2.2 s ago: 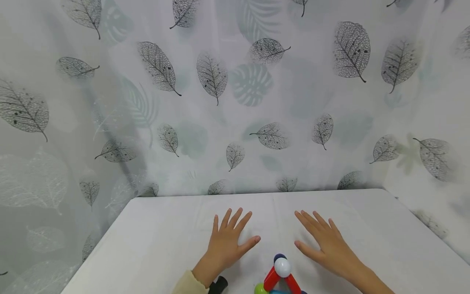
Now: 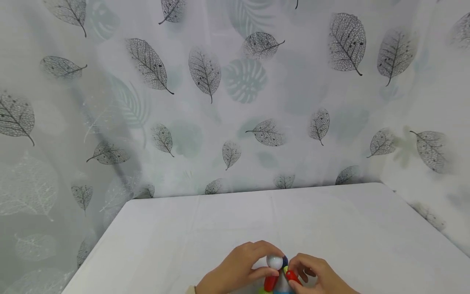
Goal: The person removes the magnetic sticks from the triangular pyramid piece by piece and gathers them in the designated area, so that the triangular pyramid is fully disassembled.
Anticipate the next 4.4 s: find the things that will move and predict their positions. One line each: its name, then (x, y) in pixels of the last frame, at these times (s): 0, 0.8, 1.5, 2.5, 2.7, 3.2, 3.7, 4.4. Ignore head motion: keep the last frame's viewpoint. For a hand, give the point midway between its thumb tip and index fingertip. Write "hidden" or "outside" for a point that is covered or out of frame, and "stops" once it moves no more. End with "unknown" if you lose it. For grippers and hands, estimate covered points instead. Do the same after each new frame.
red magnetic stick: (292, 278) (294, 277) (296, 275) (309, 275) (317, 277) (325, 281) (326, 282) (324, 286)
white magnetic ball: (275, 261) (252, 252) hidden hidden hidden hidden (251, 260) (251, 260)
red magnetic stick: (270, 282) (258, 272) (259, 282) (253, 276) stops
left hand: (283, 266) (259, 254) (267, 263) (283, 283) (283, 283) (284, 285) outside outside
right hand: (291, 276) (291, 275) (295, 271) (309, 270) (316, 274) (323, 284) (323, 288) (319, 290)

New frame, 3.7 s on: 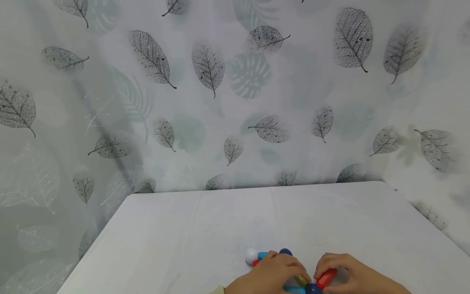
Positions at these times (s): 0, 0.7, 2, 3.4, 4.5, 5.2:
red magnetic stick: (326, 278) (324, 282) (327, 237) (320, 208) stops
left hand: (306, 290) (313, 293) outside (305, 290) (284, 260) (280, 259)
right hand: (323, 284) (320, 286) (321, 241) (317, 208) (296, 239) (286, 258)

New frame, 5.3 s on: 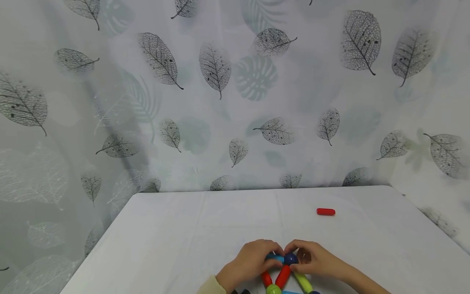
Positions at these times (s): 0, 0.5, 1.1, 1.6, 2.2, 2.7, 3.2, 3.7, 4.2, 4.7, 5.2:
dark blue magnetic ball: (291, 260) (291, 259) (292, 258) (292, 255) (292, 255) (291, 255) (292, 256) (292, 255) (290, 255) (293, 255) (299, 245)
yellow-green magnetic stick: (303, 281) (303, 281) (303, 279) (303, 276) (302, 276) (300, 276) (299, 277) (297, 275) (295, 275) (289, 269) (290, 267)
dark blue magnetic ball: (314, 292) (314, 292) (315, 293) (314, 293) outside outside outside outside outside outside outside
light blue magnetic stick: (290, 292) (290, 292) (294, 293) (293, 292) (291, 292) (288, 291) (284, 292) (281, 291) (277, 293) stops
red magnetic stick: (267, 279) (267, 279) hidden hidden hidden hidden hidden hidden (250, 256) stops
red magnetic stick: (283, 276) (283, 276) (285, 272) (285, 268) (285, 267) (283, 265) (281, 265) (279, 264) (280, 270) (277, 268) hidden
lime green magnetic ball: (274, 290) (274, 290) (274, 290) (272, 289) (270, 288) (268, 286) (266, 286) (263, 285) hidden hidden hidden
left hand: (285, 261) (284, 262) (290, 271) (289, 268) (289, 267) (289, 266) (288, 265) (289, 265) (298, 277) (296, 275) (297, 273)
right hand: (290, 260) (290, 259) (289, 258) (291, 254) (292, 254) (290, 252) (291, 254) (292, 251) (290, 250) (292, 249) (299, 240)

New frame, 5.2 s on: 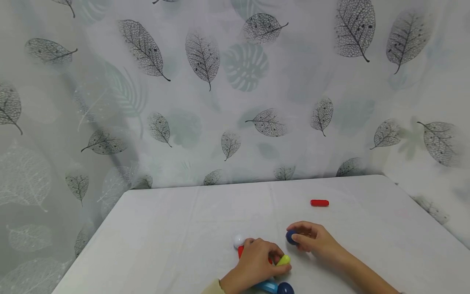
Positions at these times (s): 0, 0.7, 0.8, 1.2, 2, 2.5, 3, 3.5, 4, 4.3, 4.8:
dark blue magnetic ball: (293, 237) (319, 215) (319, 216) (334, 213) (344, 207) stops
left hand: (290, 265) (291, 264) (291, 264) (291, 264) (290, 264) (290, 264) (290, 264) (292, 258) stops
right hand: (292, 232) (318, 215) (320, 215) (332, 210) (345, 204) (347, 202) (348, 199) (332, 202) (304, 228) (296, 246) (291, 256)

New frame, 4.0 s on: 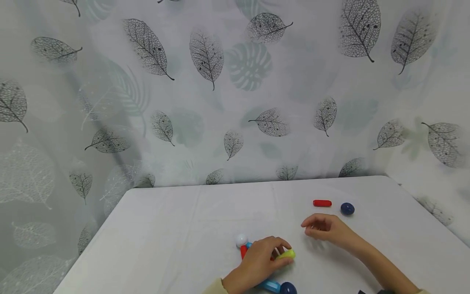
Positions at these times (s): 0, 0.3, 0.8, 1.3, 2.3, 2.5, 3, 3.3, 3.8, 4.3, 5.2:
yellow-green magnetic stick: (288, 255) (287, 256) (286, 257) (294, 255) (322, 219) (324, 216) (324, 214) stops
light blue magnetic stick: (250, 245) (250, 245) (250, 245) (250, 245) (260, 255) stops
red magnetic stick: (244, 252) (244, 252) (244, 252) (244, 252) (246, 260) (247, 262) (247, 262) (247, 262) (247, 262) (247, 262) (246, 252)
left hand: (294, 256) (293, 257) (293, 258) (292, 259) (272, 261) (270, 268) (268, 271) (267, 270) (267, 270) (267, 271) (280, 287)
right hand: (307, 228) (299, 246) (294, 256) (302, 251) (330, 219) (333, 216) (332, 214) (329, 214) (328, 214) (327, 211) (319, 229)

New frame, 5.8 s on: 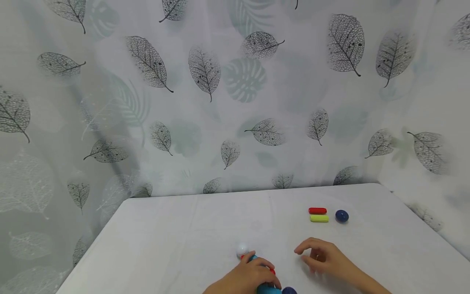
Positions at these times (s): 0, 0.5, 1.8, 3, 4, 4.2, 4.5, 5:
dark blue magnetic ball: (289, 291) (285, 280) (293, 269) (343, 231) (349, 227) stops
light blue magnetic stick: (269, 290) (267, 282) (265, 280) (264, 281) (264, 281) (264, 281) (266, 282) (270, 282)
light blue magnetic stick: (254, 259) (246, 254) hidden hidden hidden hidden (257, 258) (259, 258)
red magnetic stick: (271, 271) (261, 259) (262, 259) (259, 267) (258, 267) (258, 267) (261, 268) (264, 268)
left hand: outside (278, 283) (278, 282) (275, 274) (264, 281) (262, 283) (265, 284) (268, 284)
right hand: (302, 256) (283, 278) (291, 269) (341, 230) (349, 225) (350, 225) (351, 220) (340, 221)

